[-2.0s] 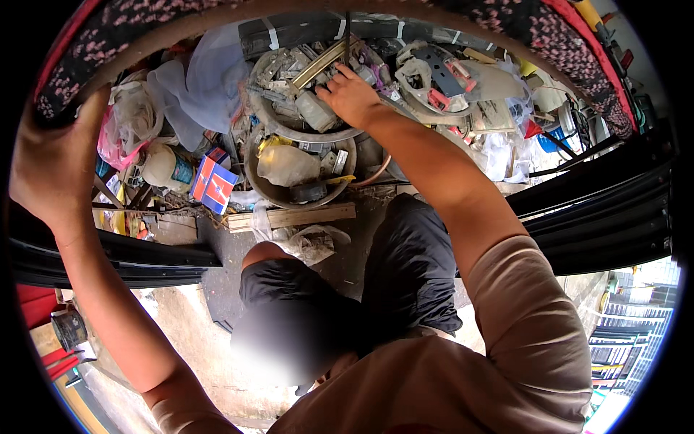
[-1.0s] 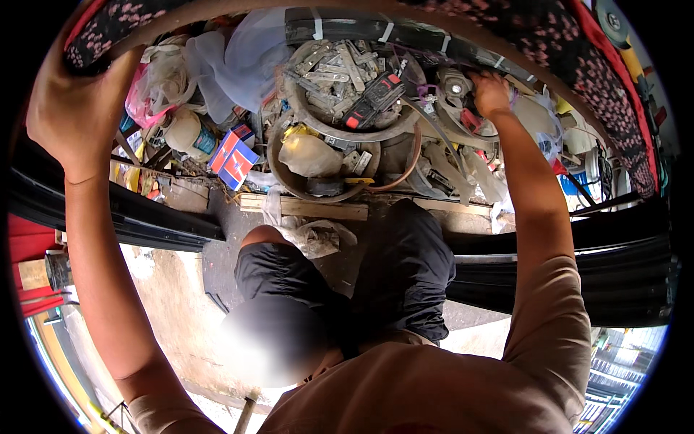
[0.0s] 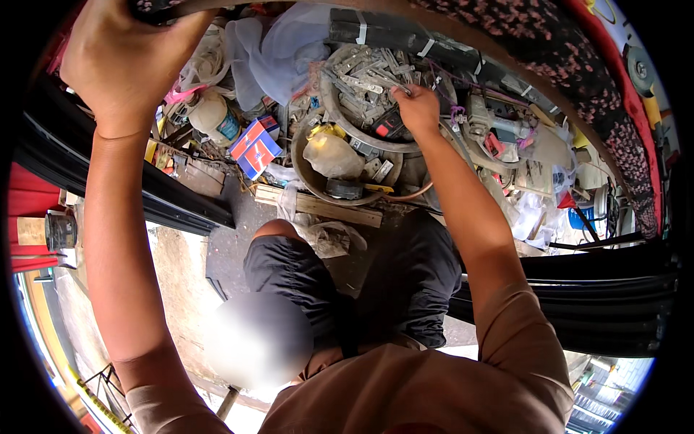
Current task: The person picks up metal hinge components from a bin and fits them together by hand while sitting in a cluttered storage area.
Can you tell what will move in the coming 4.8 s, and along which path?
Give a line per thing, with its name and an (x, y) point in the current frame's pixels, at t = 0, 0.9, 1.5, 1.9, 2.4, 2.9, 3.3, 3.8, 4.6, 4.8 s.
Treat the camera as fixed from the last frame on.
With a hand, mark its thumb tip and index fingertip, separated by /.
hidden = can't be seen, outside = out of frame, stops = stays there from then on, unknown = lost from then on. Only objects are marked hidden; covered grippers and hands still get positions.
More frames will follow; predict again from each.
folding metal window hinge: hidden (382, 109) (380, 118) (376, 115) (329, 165) (350, 205) (342, 191) (347, 196) (343, 194) (343, 193)
right hand: (393, 91)/(400, 90) (398, 132)/(381, 133) (394, 129)/(371, 135) (391, 130)/(369, 141) (346, 184)/(342, 198) (352, 164)/(354, 160) (391, 136)/(389, 149) (402, 129)/(403, 142) (421, 128)/(405, 130) (419, 128)/(404, 131)

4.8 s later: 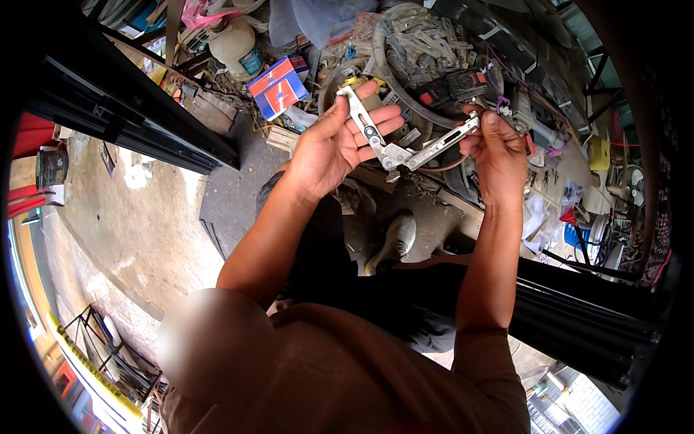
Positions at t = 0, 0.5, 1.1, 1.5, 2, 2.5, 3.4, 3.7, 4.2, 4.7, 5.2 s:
folding metal window hinge: (393, 156) (408, 168) (402, 179) (400, 177) (392, 171) (391, 175) (397, 174) (396, 177) (384, 163) (336, 185) (336, 199)
left hand: (337, 95)/(374, 88) (394, 123)/(424, 140) (389, 132)/(419, 163) (401, 144)/(420, 143) (400, 146)/(408, 132) (395, 147)/(405, 138) (389, 142)/(404, 138) (391, 143)/(406, 140) (368, 132)/(381, 131) (334, 162)/(348, 162) (336, 178)/(348, 179)
right hand: (487, 113)/(469, 110) (424, 120)/(416, 116) (414, 128)/(416, 134) (418, 126)/(416, 131) (412, 126)/(407, 127) (404, 128)/(404, 132) (399, 130)/(406, 130) (399, 131)/(405, 134) (407, 123)/(412, 128) (447, 64)/(462, 56) (449, 68)/(463, 63)

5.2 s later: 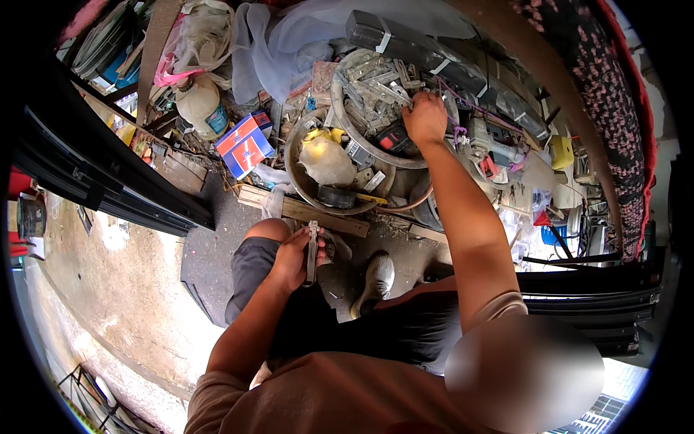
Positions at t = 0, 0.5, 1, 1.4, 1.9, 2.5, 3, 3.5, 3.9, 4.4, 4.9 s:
folding metal window hinge: (312, 252) (315, 242) (314, 244) (314, 246) (314, 239) (308, 179) (324, 174) (345, 191) (343, 203) (342, 197) (294, 191)
folding metal window hinge: hidden hidden hidden hidden (391, 105) (337, 165) (352, 191) (373, 214) (365, 217) (363, 221) (336, 220)
left hand: (310, 232)/(322, 231) (308, 220)/(325, 222) (306, 221)/(323, 223) (307, 224)/(323, 226) (308, 214)/(323, 218) (317, 153)/(323, 138) (351, 182)/(349, 171) (372, 196)/(366, 189) (369, 193)/(365, 190) (369, 195)/(362, 193) (310, 170)/(307, 180)
right hand: (405, 109)/(418, 101) (419, 117)/(414, 119) (412, 126)/(409, 129) (389, 110)/(399, 96) (405, 114)/(397, 117) (374, 180)/(353, 185) (356, 168)/(354, 163) (357, 175)/(361, 172) (366, 178)/(366, 176) (363, 183)/(362, 183) (378, 194)/(373, 191)

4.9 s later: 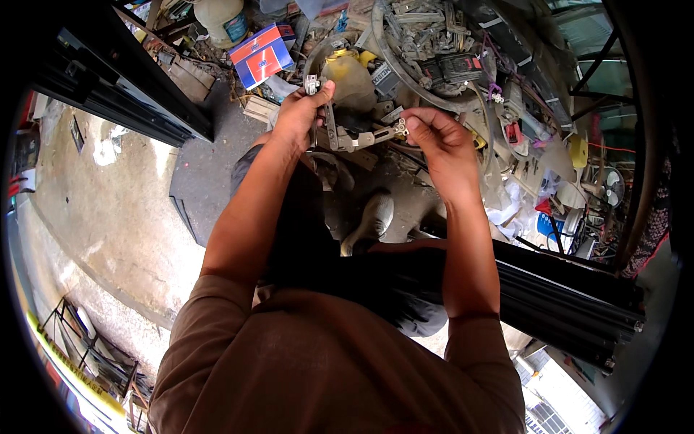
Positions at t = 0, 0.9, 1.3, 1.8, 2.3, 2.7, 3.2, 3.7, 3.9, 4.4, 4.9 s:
folding metal window hinge: (312, 103) (342, 123) (377, 145) (376, 143) (371, 144) (367, 145) (334, 150) (312, 163) (311, 160) (320, 135) (325, 84)
folding metal window hinge: (356, 139) (381, 144) (395, 148) (397, 145) (393, 136) (388, 138) (354, 135) (324, 144) (321, 140) (326, 113) (338, 76)
folding metal window hinge: hidden hidden hidden hidden hidden hidden hidden hidden hidden (437, 42) (409, 91)
left hand: (335, 83)/(328, 94) (368, 132)/(365, 99) (399, 178)/(394, 129) (405, 176)/(399, 137) (397, 166)/(402, 128) (389, 161)/(402, 131) (359, 146)/(366, 121) (330, 142)/(335, 129) (327, 138)/(332, 126) (336, 109)/(339, 104) (360, 78)/(354, 67)
right hand: (411, 119)/(405, 115) (427, 103)/(417, 102) (396, 107)/(394, 103) (412, 106)/(400, 94) (411, 99)/(399, 91) (411, 100)/(393, 99) (400, 66)/(397, 65) (419, 13)/outside (421, 11)/(408, 1) (450, 37)/(445, 48) (423, 69)/(414, 78)

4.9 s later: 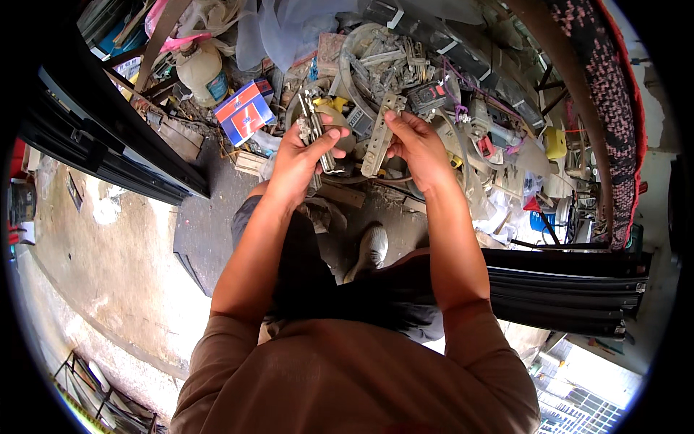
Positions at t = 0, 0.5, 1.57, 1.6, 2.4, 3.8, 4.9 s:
folding metal window hinge: (307, 141) (332, 153) (320, 154) (321, 156) (316, 170) (278, 164) (303, 170)
folding metal window hinge: (318, 132) (341, 150) (330, 146) (330, 147) (326, 162) (286, 160) (308, 151)
folding metal window hinge: (381, 136) (361, 155) (359, 180) (359, 181) (361, 192) (361, 183) (358, 192)
left hand: (337, 132)/(330, 121) (365, 161)/(360, 150) (349, 144)/(348, 149) (350, 145)/(348, 151) (344, 156)/(345, 163) (295, 148)/(294, 153) (325, 152)/(321, 148)
right hand: (389, 114)/(384, 123) (360, 131)/(363, 145) (354, 155)/(356, 156) (354, 156)/(355, 155) (354, 156)/(357, 162) (408, 134)/(395, 138) (381, 142)/(375, 150)

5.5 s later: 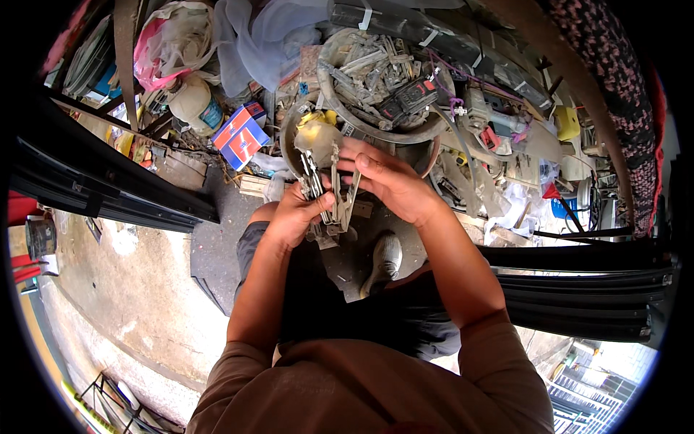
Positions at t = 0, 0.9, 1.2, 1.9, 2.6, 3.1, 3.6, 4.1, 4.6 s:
folding metal window hinge: (309, 197) (310, 210) (311, 213) (316, 223) (322, 220) (319, 225) (317, 228) (304, 232) (306, 226)
folding metal window hinge: (316, 184) (317, 195) (319, 197) (327, 208) (331, 205) (328, 208) (321, 214) (301, 219) (301, 215)
folding metal window hinge: (344, 195) (344, 194) (352, 191) (350, 204) (353, 202) (351, 200) (334, 219) (314, 218) (315, 216)
left hand: (333, 196)/(328, 187) (334, 209)/(335, 197) (338, 212)/(340, 200) (346, 230)/(348, 216) (347, 217)/(353, 210) (336, 213)/(350, 203) (324, 216)/(342, 213) (300, 207)/(318, 206) (304, 206)/(320, 207)
right hand: (359, 158)/(345, 141) (370, 162)/(339, 141) (388, 153)/(347, 138) (365, 163)/(341, 161) (360, 152)/(347, 155) (364, 143)/(356, 149) (352, 147)/(356, 150) (389, 94)/(387, 93) (376, 97)/(386, 89)

